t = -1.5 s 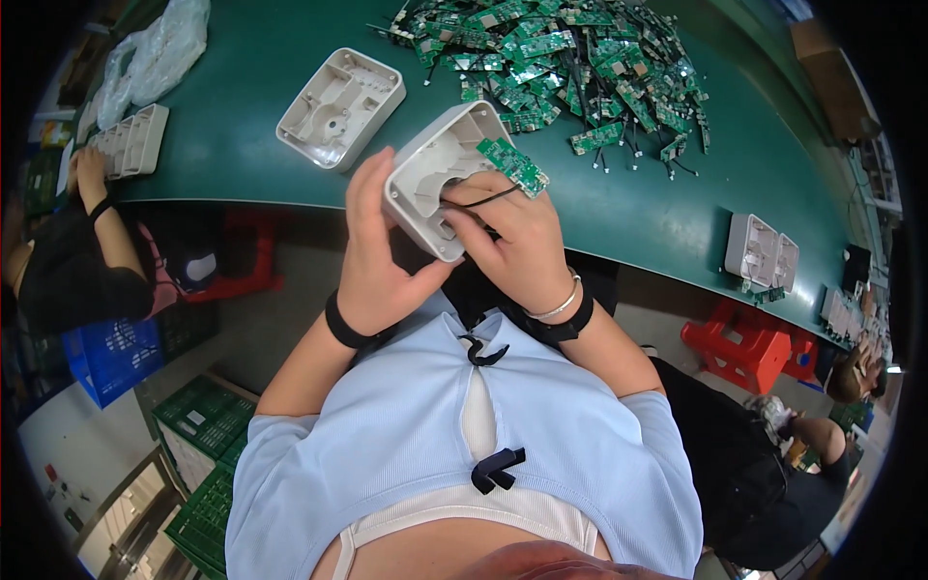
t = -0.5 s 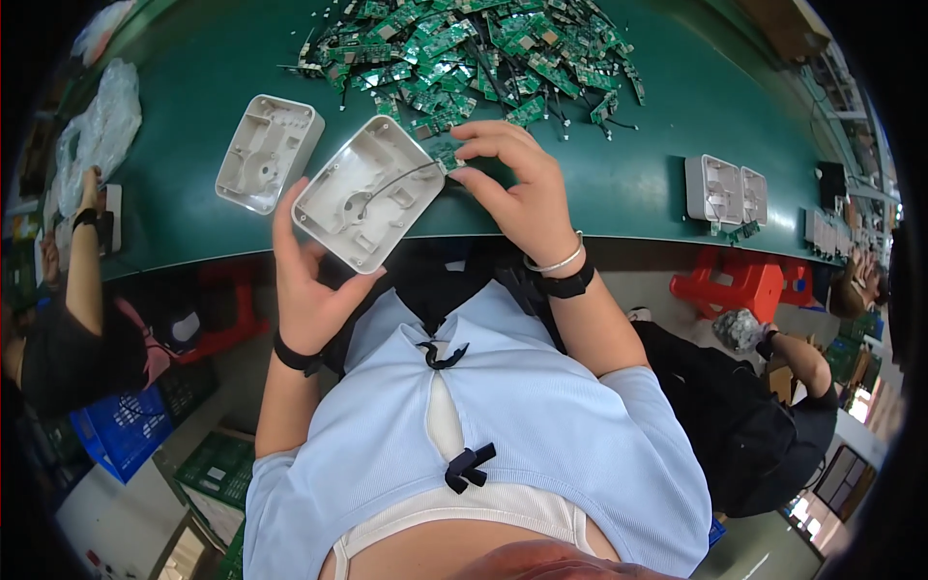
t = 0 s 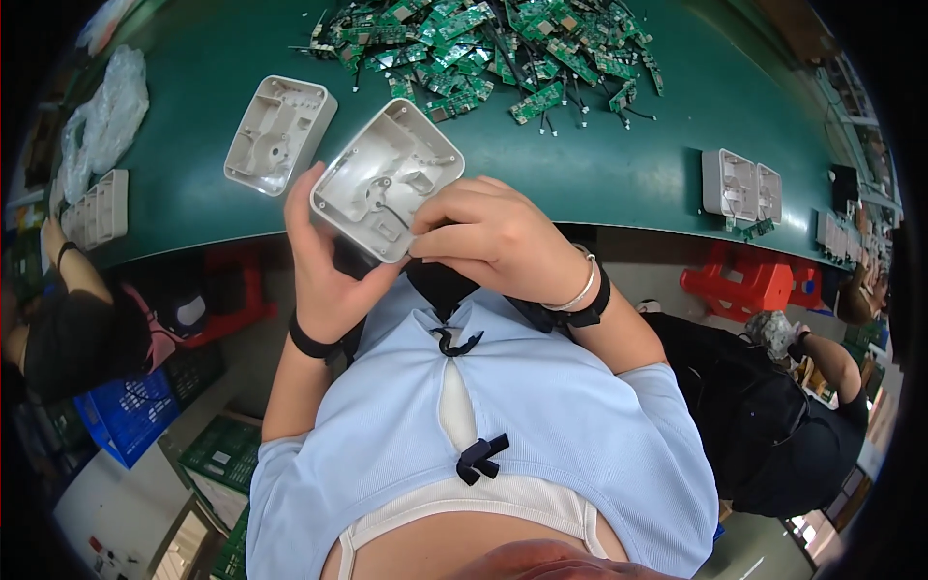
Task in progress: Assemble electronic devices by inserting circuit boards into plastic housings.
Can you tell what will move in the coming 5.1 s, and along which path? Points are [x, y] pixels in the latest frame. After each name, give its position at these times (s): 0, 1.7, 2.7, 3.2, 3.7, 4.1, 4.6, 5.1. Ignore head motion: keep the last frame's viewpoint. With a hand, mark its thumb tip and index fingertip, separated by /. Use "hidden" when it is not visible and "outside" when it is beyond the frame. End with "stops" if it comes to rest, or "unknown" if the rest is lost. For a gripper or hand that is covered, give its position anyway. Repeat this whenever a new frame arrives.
white plastic housing: [387, 180] [697, 176] [748, 181] stops
white plastic housing: [280, 135] [280, 135] [460, 191] [466, 176] [467, 166] [483, 174] [489, 176] [492, 179]
white plastic housing: [731, 184] [757, 190] [779, 198] stops
green circuit board with wire: hidden [697, 223] [748, 217] stops
green circuit board with wire: hidden [619, 94] [619, 94] [620, 95] [644, 98] [684, 90] [595, 175] [583, 202]
left hand: [400, 250]/[316, 166] [273, 189]/[204, 148] [430, 262]/[368, 142] [442, 238]/[399, 133] [446, 228]/[395, 128] [471, 247]/[421, 142] [480, 249]/[434, 132] [486, 246]/[439, 137]
right hand: [432, 260]/[423, 250] [690, 215]/[695, 208] [631, 120]/[635, 104] [615, 136]/[621, 128] [703, 73]/[698, 64] [685, 117]/[680, 101] [512, 203]/[506, 188] [500, 206]/[496, 193]

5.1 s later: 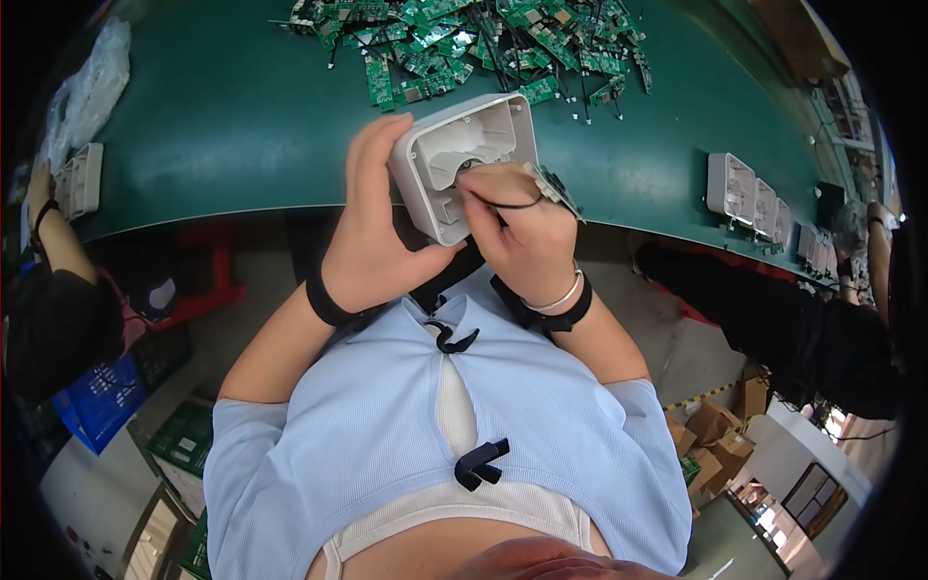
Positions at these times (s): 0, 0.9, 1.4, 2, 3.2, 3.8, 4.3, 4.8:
white plastic housing: [464, 165] [458, 170] [455, 167] [456, 170] [460, 169] [507, 185] [689, 168] [698, 166]
green circuit board with wire: [558, 193] [542, 182] [528, 147] [480, 213] [463, 236] [509, 257] [682, 212] [695, 208]
left hand: [453, 235]/[410, 117] [447, 233]/[412, 120] [435, 230]/[399, 115] [445, 233]/[407, 119] [444, 239]/[401, 119] [437, 254]/[416, 135] [376, 184]/[373, 124] [384, 110]/[354, 88]
right hand: [470, 193]/[467, 180] [467, 197]/[466, 183] [555, 162]/[562, 138] [493, 223]/[496, 203] [476, 236]/[476, 211] [515, 259]/[501, 245] [690, 213]/[688, 200] [700, 210]/[701, 193]

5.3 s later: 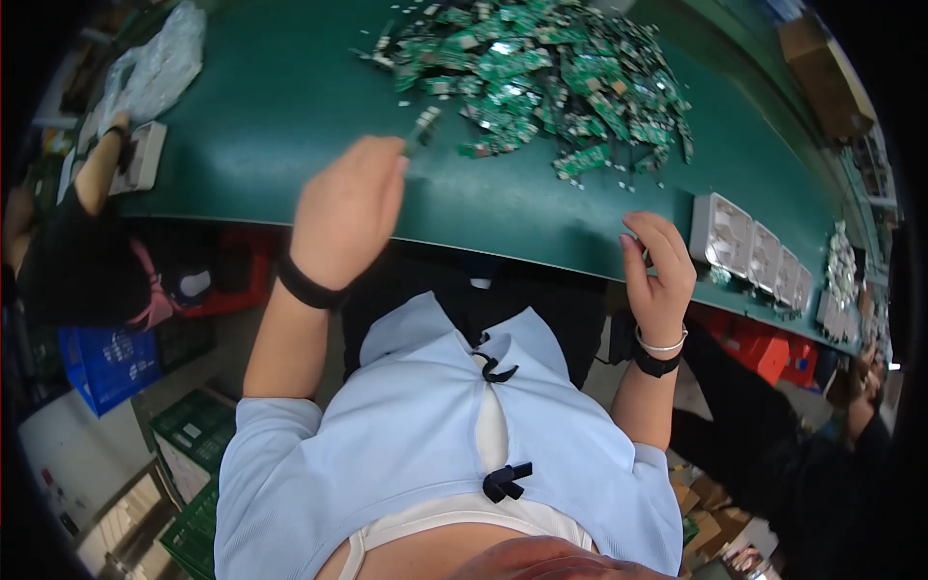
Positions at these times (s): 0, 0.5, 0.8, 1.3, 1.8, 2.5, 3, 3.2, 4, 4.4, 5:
white plastic housing: hidden hidden hidden [150, 148] [150, 148] [168, 143] [339, 176] [407, 201] [422, 204] [449, 214] [473, 221]
white plastic housing: hidden hidden hidden hidden [127, 155] [141, 146] [272, 130] [343, 134] [371, 134] stops
green circuit board with wire: [422, 128] [472, 234] [485, 249] [521, 250] [500, 265] [474, 257] [481, 244] [532, 274] [510, 261] [523, 268] [503, 274]
left hand: [393, 160]/[390, 153] [429, 248]/[442, 238] [400, 242]/[415, 211] [231, 132]/[194, 126] [207, 132]/[160, 132] [181, 159]/[146, 150] [344, 239]/[292, 145] [408, 247]/[375, 155] [413, 279]/[342, 195] [431, 274]/[377, 185] [460, 278]/[420, 178]
right hand: [629, 236]/[628, 217] [500, 191]/[484, 180] [508, 196]/[503, 186] [523, 199]/[510, 190] [502, 207]/[500, 198] [496, 215]/[493, 207] [508, 209]/[502, 201] [538, 208]/[530, 197] [513, 210]/[517, 197] [522, 220]/[529, 207] [488, 247]/[489, 242]

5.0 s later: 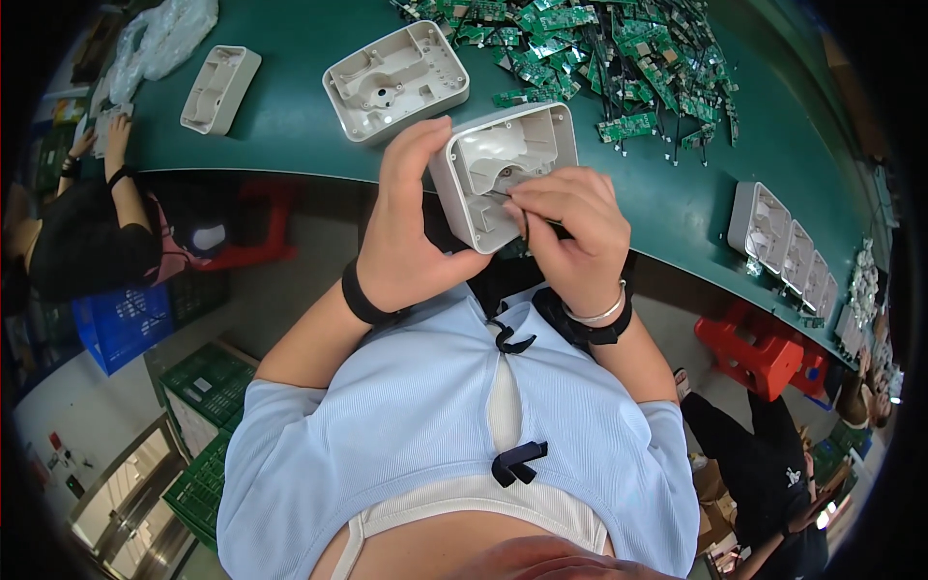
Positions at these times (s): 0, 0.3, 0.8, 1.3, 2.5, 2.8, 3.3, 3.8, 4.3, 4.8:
white plastic housing: [796, 258] [796, 258] [796, 258] [796, 258] [796, 258] [803, 261] [814, 270] stops
white plastic housing: [761, 225] [761, 225] [761, 225] [761, 225] [761, 225] [775, 231] [797, 238] stops
white plastic housing: [503, 174] [508, 177] [496, 161] [491, 164] [716, 213] [714, 214] [760, 210] stops
white plastic housing: [396, 81] [396, 81] [396, 81] [396, 81] [396, 81] [396, 86] [399, 96] [522, 177] [539, 167] [536, 172]
green circuit board with wire: [532, 234] [520, 236] [501, 241] [483, 240] [709, 264] hidden hidden hidden hidden hidden
green circuit board with wire: hidden hidden hidden hidden [697, 137] [697, 137] [697, 137] [687, 133] [701, 131] [664, 107]
left hand: [485, 235]/[447, 124] [481, 239]/[455, 124] [473, 226]/[432, 106] [464, 228]/[426, 105] [356, 149]/[303, 66] [383, 151]/[333, 59] [381, 153]/[341, 73] [478, 229]/[472, 122] [501, 214]/[494, 111] [498, 221]/[488, 112]
right hand: [517, 204]/[519, 199] [518, 213]/[511, 199] [528, 235]/[529, 205] [509, 231]/[513, 200] [707, 260]/[711, 252] [713, 262]/[717, 253] [760, 245]/[763, 238] [688, 138]/[697, 132] [690, 147]/[683, 131] [736, 155]/[728, 145]

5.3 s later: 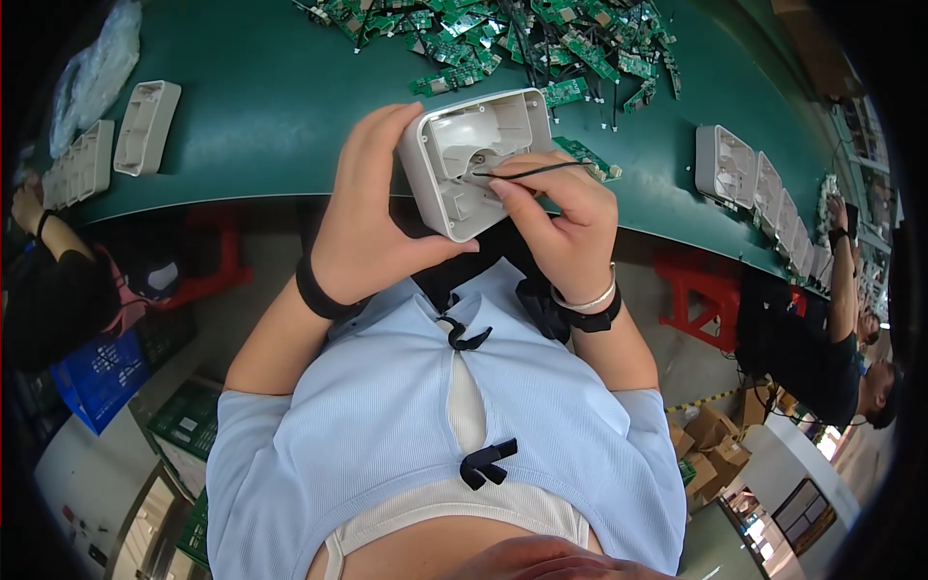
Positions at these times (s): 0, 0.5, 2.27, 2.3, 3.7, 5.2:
white plastic housing: [476, 161] [479, 165] [454, 158] [455, 157] [675, 162] [673, 152]
white plastic housing: [146, 128] [146, 128] [146, 128] [146, 128] [146, 128] [349, 138]
green circuit board with wire: [586, 158] [578, 164] [457, 238] [455, 236] hidden [676, 203]
left hand: [464, 239]/[422, 104] [471, 244]/[429, 105] [438, 232]/[392, 107] [436, 232]/[391, 108] [323, 162]/[272, 84] [350, 207]/[270, 114]
right hand: [500, 188]/[503, 180] [482, 197]/[480, 186] [467, 236]/[462, 212] [464, 238]/[457, 214] [688, 218]/[680, 201] [450, 60]/[463, 55]

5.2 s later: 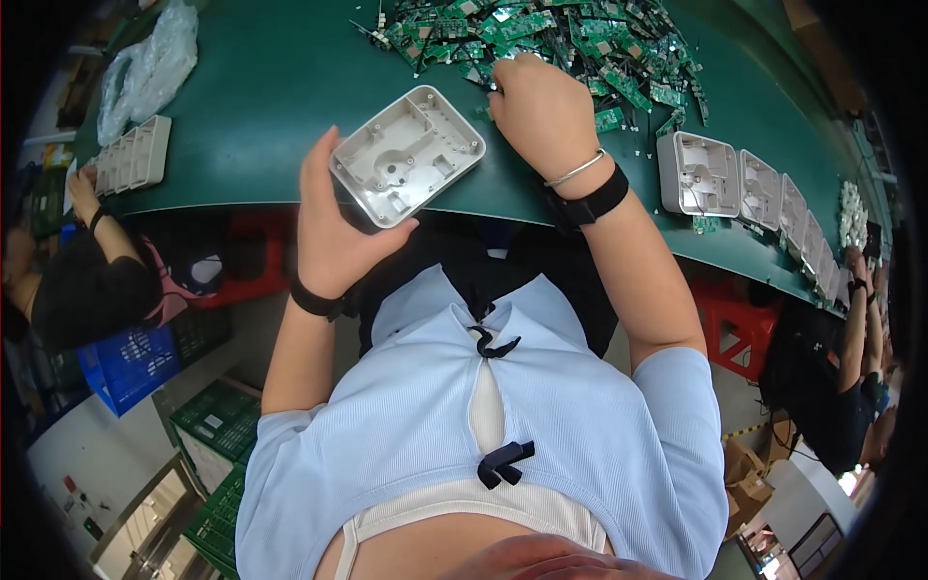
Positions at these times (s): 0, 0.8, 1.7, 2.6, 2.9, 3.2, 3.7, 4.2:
white plastic housing: [406, 155] [407, 156] [434, 172] [431, 170] [429, 166] [428, 164] [433, 178] [439, 171]
green circuit board with wire: [480, 74] [474, 5] [498, 140] [508, 139] [504, 137] [501, 172] [459, 244] [447, 248]
left hand: [402, 219]/[333, 128] [404, 220]/[340, 129] [443, 245]/[373, 139] [437, 241]/[368, 135] [431, 238]/[362, 132] [432, 235]/[363, 137] [442, 246]/[373, 144] [433, 248]/[364, 145]
right hand: [496, 89]/[507, 85] [526, 11]/[513, 17] [463, 206]/[454, 194] [512, 170]/[507, 141] [515, 157]/[503, 131] [517, 176]/[505, 159] [476, 269]/[468, 253] [453, 239]/[450, 219]

